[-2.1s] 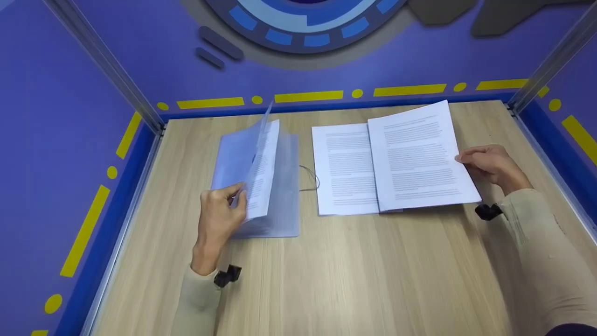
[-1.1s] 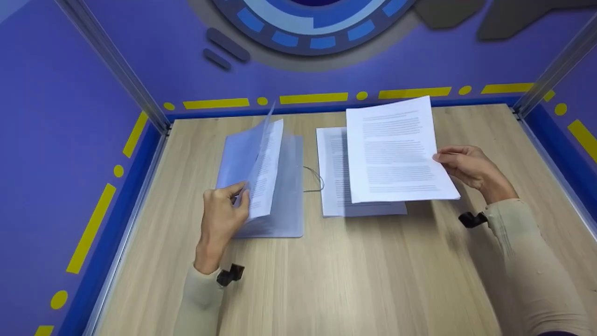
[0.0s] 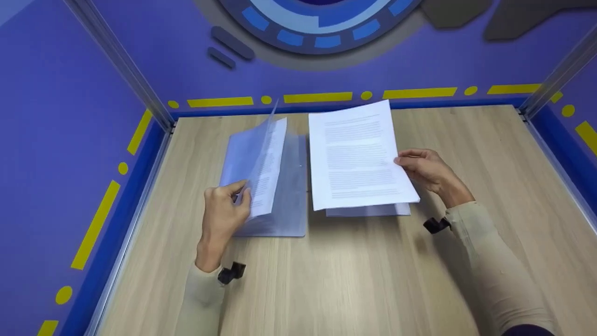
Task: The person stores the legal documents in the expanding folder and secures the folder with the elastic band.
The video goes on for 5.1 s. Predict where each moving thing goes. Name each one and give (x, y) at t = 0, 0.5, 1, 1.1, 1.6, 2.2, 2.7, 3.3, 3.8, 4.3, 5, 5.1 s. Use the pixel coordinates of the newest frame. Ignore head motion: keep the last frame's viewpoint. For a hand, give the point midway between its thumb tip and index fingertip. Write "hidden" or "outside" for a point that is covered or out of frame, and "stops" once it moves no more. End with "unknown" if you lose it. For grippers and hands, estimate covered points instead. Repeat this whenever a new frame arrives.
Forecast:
white printed document: (357, 157) (342, 162) (329, 164) (326, 164) (318, 164) (305, 166) (295, 167) (288, 169) (284, 168) stops
right hand: (397, 163) (382, 165) (369, 166) (367, 166) (358, 165) (345, 167) (331, 169) (314, 171) (307, 170) (311, 168) (305, 170) (305, 170)

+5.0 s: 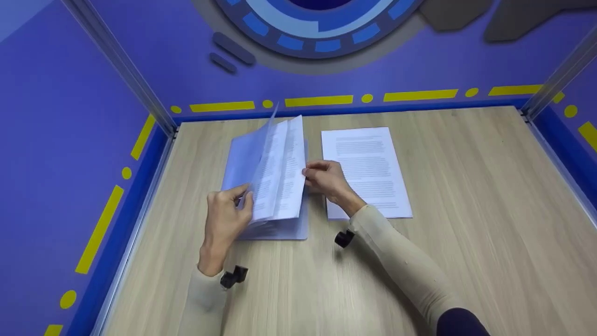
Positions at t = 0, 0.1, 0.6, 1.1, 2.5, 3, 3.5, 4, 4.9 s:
right hand: (306, 173) (306, 173) (300, 172) (293, 173) (296, 174) (305, 170) (317, 167) (339, 163) (381, 164)

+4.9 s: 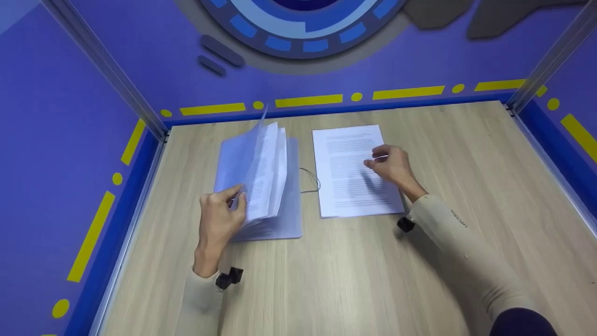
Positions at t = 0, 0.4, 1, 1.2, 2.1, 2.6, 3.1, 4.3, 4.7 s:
white printed document: (355, 170) (355, 170) (355, 170) (354, 170) (356, 171) (358, 172) (361, 169) (343, 165) (337, 165)
right hand: (372, 161) (387, 163) (386, 170) (386, 171) (391, 170) (394, 169) (397, 170) (383, 170) (376, 170)

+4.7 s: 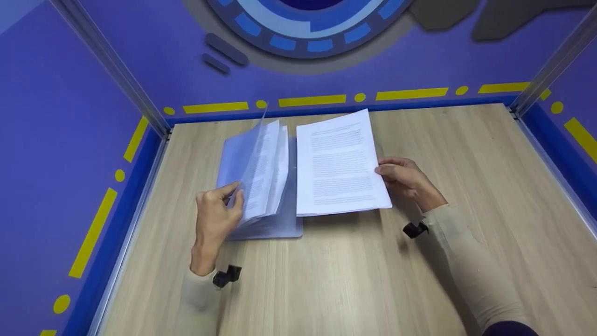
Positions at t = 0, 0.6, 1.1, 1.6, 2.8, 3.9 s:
white printed document: (340, 165) (333, 163) (322, 166) (312, 169) (299, 174) (290, 176)
right hand: (379, 171) (372, 170) (362, 172) (352, 173) (329, 178) (308, 179)

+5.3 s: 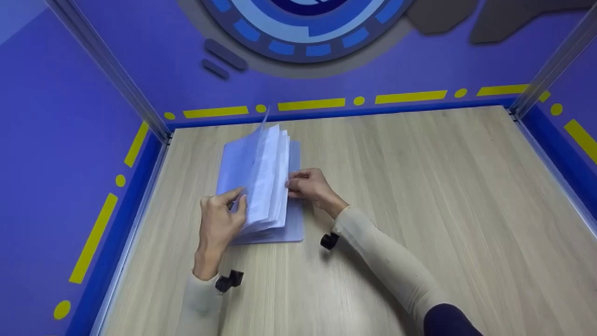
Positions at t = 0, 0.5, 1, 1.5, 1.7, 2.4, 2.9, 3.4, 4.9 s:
black elastic cord loop: hidden hidden hidden (312, 184) (312, 184) (312, 184) (317, 183) (317, 184) (300, 182)
left hand: (248, 196) (248, 196) (250, 196) (258, 199) (262, 200) (281, 208) (290, 209) (283, 201) (283, 212)
right hand: (290, 186) (288, 187) (295, 188) (306, 183) (310, 181) (321, 180) (326, 184) (326, 187) (302, 189)

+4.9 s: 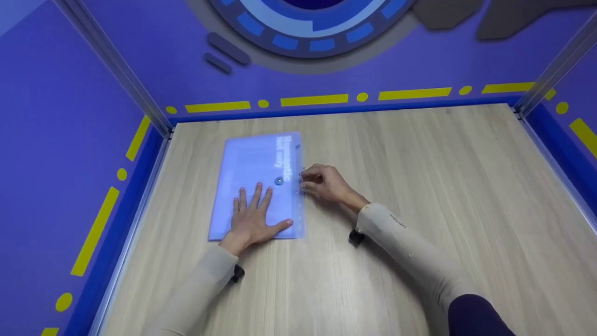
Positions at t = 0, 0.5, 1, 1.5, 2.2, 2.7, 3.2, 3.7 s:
black elastic cord loop: (302, 178) (294, 179) (288, 180) (283, 180) (278, 180) (278, 180) (278, 181) hidden
right hand: (304, 185) (294, 185) (289, 186) (285, 185) stops

